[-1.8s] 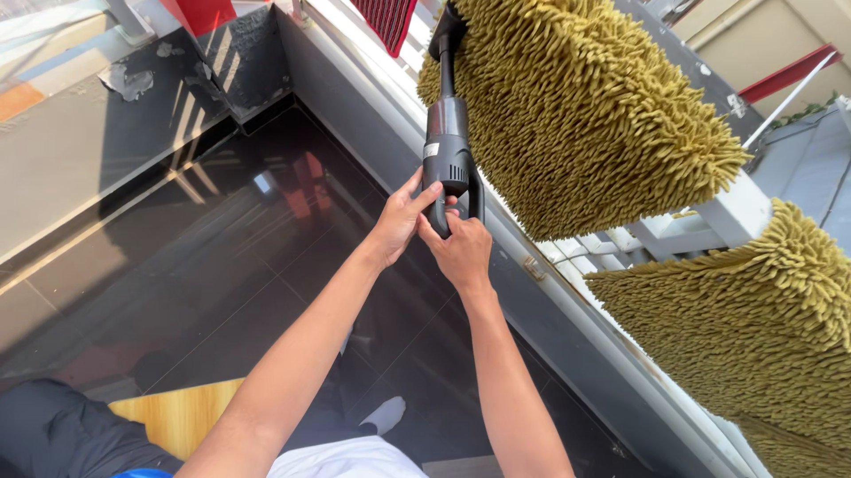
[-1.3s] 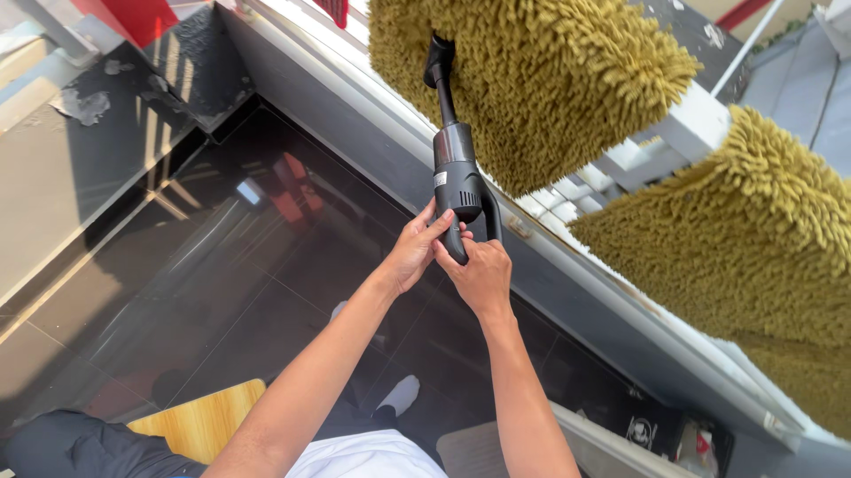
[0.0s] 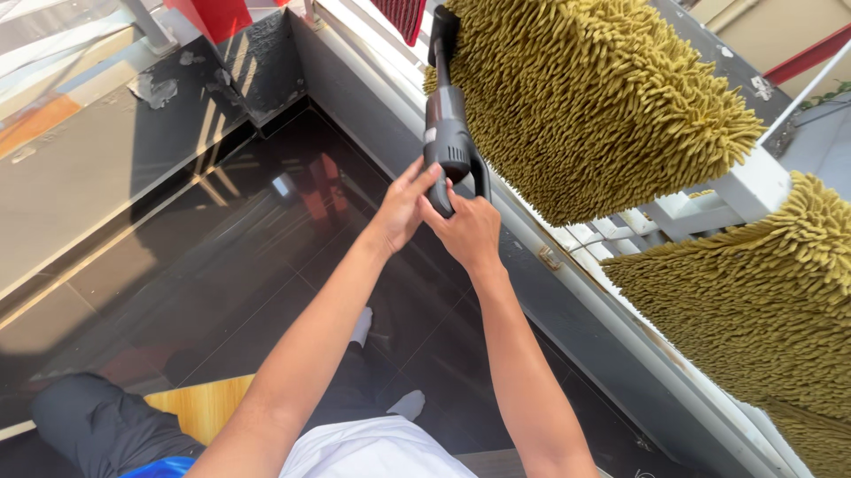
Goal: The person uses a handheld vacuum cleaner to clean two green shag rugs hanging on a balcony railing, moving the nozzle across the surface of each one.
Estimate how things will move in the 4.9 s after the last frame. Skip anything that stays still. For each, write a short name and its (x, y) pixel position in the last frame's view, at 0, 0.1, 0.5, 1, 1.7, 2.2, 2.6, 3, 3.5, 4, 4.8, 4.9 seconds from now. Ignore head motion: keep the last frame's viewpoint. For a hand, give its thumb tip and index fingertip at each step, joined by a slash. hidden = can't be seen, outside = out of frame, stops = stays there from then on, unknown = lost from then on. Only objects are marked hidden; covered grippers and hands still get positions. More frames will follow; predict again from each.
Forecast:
black handheld vacuum cleaner: (448, 119) (439, 111) (491, 188) (611, 301) (502, 221) (443, 138) (487, 190) (576, 278) (552, 286) (445, 134) (579, 267) (594, 284)
left hand: (435, 167)/(443, 152) (429, 155)/(435, 143) (484, 237)/(484, 214) (595, 356)/(585, 317) (494, 270)/(482, 242) (434, 178)/(440, 164) (479, 233)/(475, 213) (565, 326)/(559, 296) (533, 318)/(534, 298) (433, 176)/(439, 163) (569, 312)/(558, 285) (582, 330)/(570, 301)
right hand: (422, 198)/(445, 204) (418, 192)/(441, 199) (467, 266)/(487, 270) (567, 377)/(582, 388) (474, 297)/(492, 309) (422, 205)/(443, 214) (466, 261)/(483, 265) (543, 346)/(557, 351) (516, 342)/(528, 351) (425, 204)/(447, 217) (548, 336)/(564, 343) (561, 352)/(575, 361)

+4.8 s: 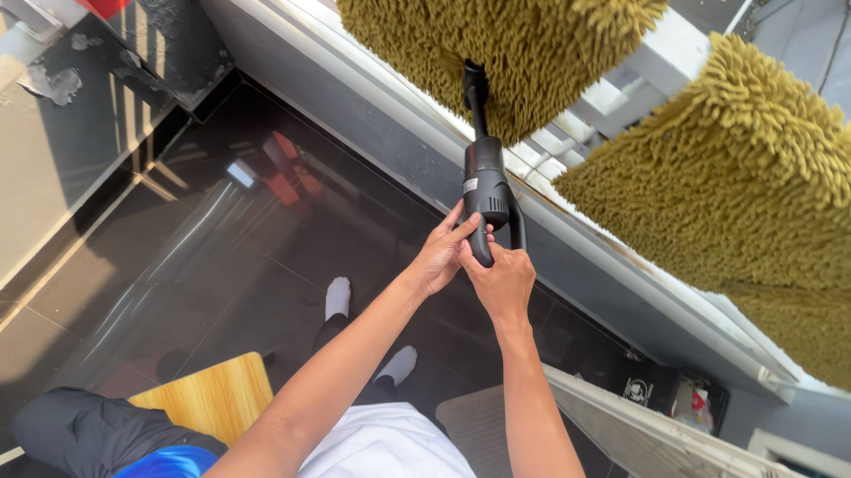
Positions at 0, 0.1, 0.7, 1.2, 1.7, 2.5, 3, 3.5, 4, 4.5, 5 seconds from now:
black handheld vacuum cleaner: (484, 170) (503, 185) (421, 163) (311, 64) (387, 118) (497, 220) (314, 104) (354, 112) (463, 191) (507, 238) (297, 103)
left hand: (476, 217)/(473, 196) (493, 233)/(488, 210) (412, 209)/(414, 187) (307, 110)/(312, 97) (384, 162)/(383, 147) (480, 257)/(482, 235) (312, 148)/(318, 133) (351, 156)/(345, 145) (449, 236)/(447, 211) (475, 260)/(483, 250) (294, 151)/(304, 132)
right hand: (462, 246)/(483, 252) (477, 260)/(496, 268) (400, 240)/(422, 251) (305, 146)/(335, 163) (376, 191)/(399, 199) (459, 283)/(472, 295) (310, 179)/(335, 188) (343, 182)/(366, 190) (434, 257)/(448, 268) (454, 279)/(465, 295) (296, 182)/(327, 190)

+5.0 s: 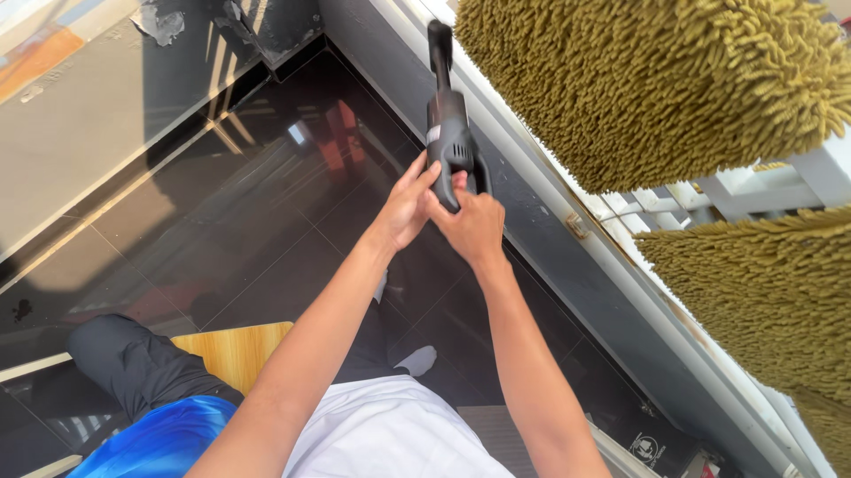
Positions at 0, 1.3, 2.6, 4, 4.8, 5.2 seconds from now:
black handheld vacuum cleaner: (448, 119) (602, 293) (730, 164) (667, 123) (658, 113) (663, 119)
left hand: (434, 166)/(441, 146) (586, 357)/(561, 303) (687, 228)/(666, 285) (639, 205)/(578, 243) (620, 185)/(573, 235) (615, 190)/(564, 238)
right hand: (427, 195)/(449, 207) (564, 370)/(562, 376) (698, 262)/(637, 263) (649, 223)/(606, 221) (638, 211)/(584, 215) (638, 209)/(580, 214)

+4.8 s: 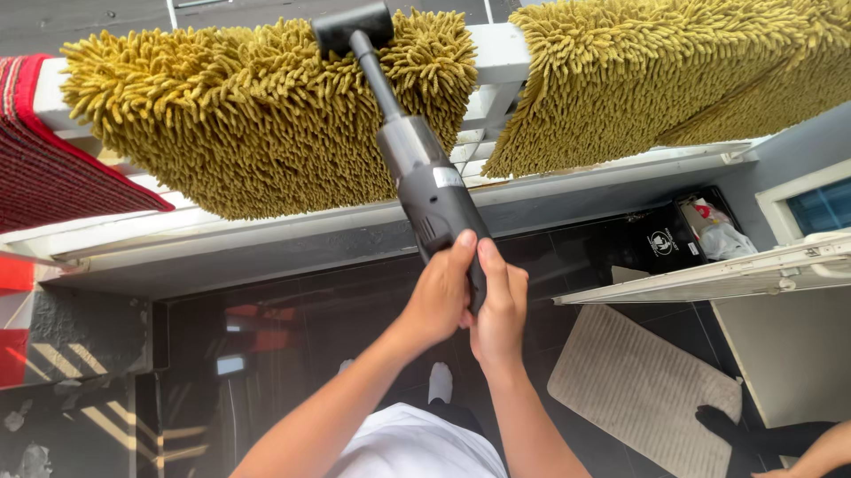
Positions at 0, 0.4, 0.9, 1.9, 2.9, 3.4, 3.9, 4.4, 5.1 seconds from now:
black handheld vacuum cleaner: (424, 170) (432, 171) (428, 146) (410, 158) (413, 180) (392, 180) (372, 176) (373, 149) (352, 180)
left hand: (463, 234)/(478, 286) (464, 238)/(476, 294) (458, 211)/(478, 264) (443, 224)/(455, 277) (451, 254)/(471, 288) (431, 241)/(451, 296) (413, 231)/(443, 284) (419, 191)/(447, 240) (410, 242)/(443, 262)
right hand: (494, 245)/(470, 282) (494, 252)/(468, 290) (484, 228)/(459, 262) (473, 237)/(446, 265) (484, 256)/(455, 292) (463, 252)/(431, 280) (444, 239)/(421, 268) (451, 203)/(433, 235) (436, 227)/(416, 248)

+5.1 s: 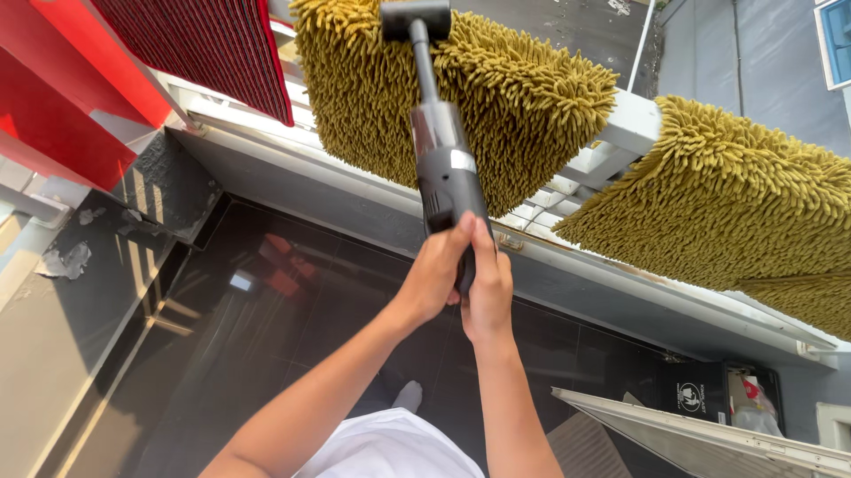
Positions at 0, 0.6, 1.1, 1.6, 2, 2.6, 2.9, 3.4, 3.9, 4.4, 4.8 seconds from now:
black handheld vacuum cleaner: (443, 150) (418, 134) (405, 136) (406, 139) (396, 84) (418, 141) (399, 79) (394, 93) (402, 109) (412, 97) (405, 112)
left hand: (462, 219)/(477, 256) (452, 201)/(474, 236) (440, 199)/(467, 224) (430, 202)/(447, 208) (419, 145)/(426, 153) (438, 207)/(451, 206) (417, 132)/(441, 173) (417, 142)/(440, 175) (425, 163)/(447, 209) (464, 209)/(444, 184) (463, 230)/(442, 197)
right hand: (487, 223)/(461, 234) (473, 201)/(451, 224) (463, 197)/(444, 216) (455, 203)/(432, 227) (447, 147)/(418, 168) (465, 205)/(435, 213) (443, 137)/(415, 170) (443, 146)/(423, 180) (452, 175)/(423, 201) (472, 156)/(446, 198) (468, 191)/(434, 226)

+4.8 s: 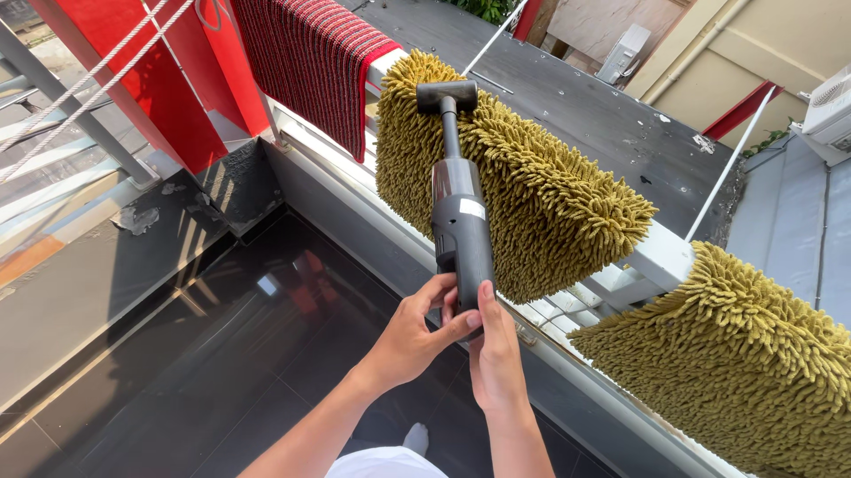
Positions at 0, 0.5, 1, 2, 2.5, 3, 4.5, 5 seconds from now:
black handheld vacuum cleaner: (459, 199) (452, 188) (438, 222) (436, 181) (442, 190) (451, 210) (580, 250) (590, 286)
left hand: (478, 319)/(469, 280) (468, 295)/(465, 268) (430, 316)/(462, 307) (432, 252)/(433, 290) (447, 276)/(460, 276) (453, 296)/(469, 292) (601, 313)/(593, 344) (608, 350)/(597, 387)
right hand: (493, 285)/(453, 304) (482, 267)/(449, 280) (433, 339)/(428, 318) (454, 252)/(436, 284) (464, 264)/(441, 284) (472, 285)/(448, 307) (621, 314)/(588, 341) (626, 357)/(592, 382)

